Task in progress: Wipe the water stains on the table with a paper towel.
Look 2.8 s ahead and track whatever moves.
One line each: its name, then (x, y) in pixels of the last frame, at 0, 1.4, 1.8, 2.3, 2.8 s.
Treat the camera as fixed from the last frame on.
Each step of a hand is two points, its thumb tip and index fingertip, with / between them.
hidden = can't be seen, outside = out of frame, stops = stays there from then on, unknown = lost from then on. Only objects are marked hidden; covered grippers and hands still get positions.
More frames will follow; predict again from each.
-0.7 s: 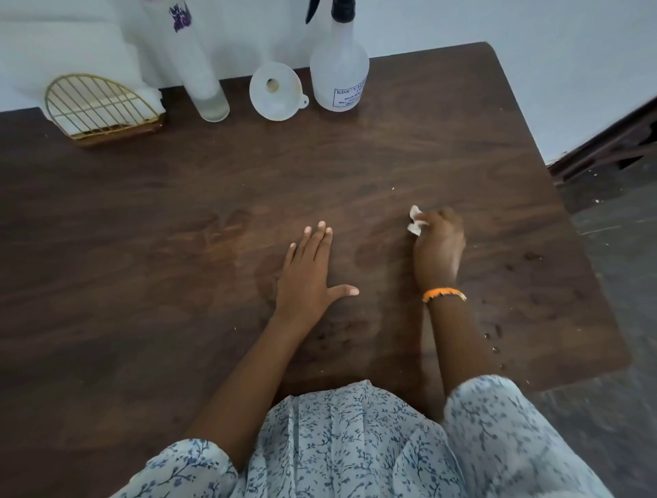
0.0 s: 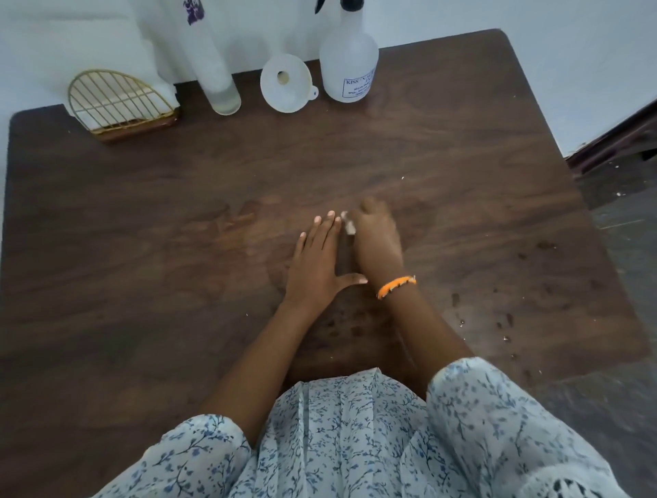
crumpled white paper towel: (349, 224) (378, 282) (435, 264) (550, 229) outside
left hand: (365, 273)/(335, 213) (365, 296)/(337, 235) (407, 268)/(408, 245) (538, 218)/(560, 203) (635, 203)/outside
right hand: (355, 220)/(354, 217) (382, 280)/(378, 273) (436, 269)/(430, 249) (556, 229)/(557, 222) outside

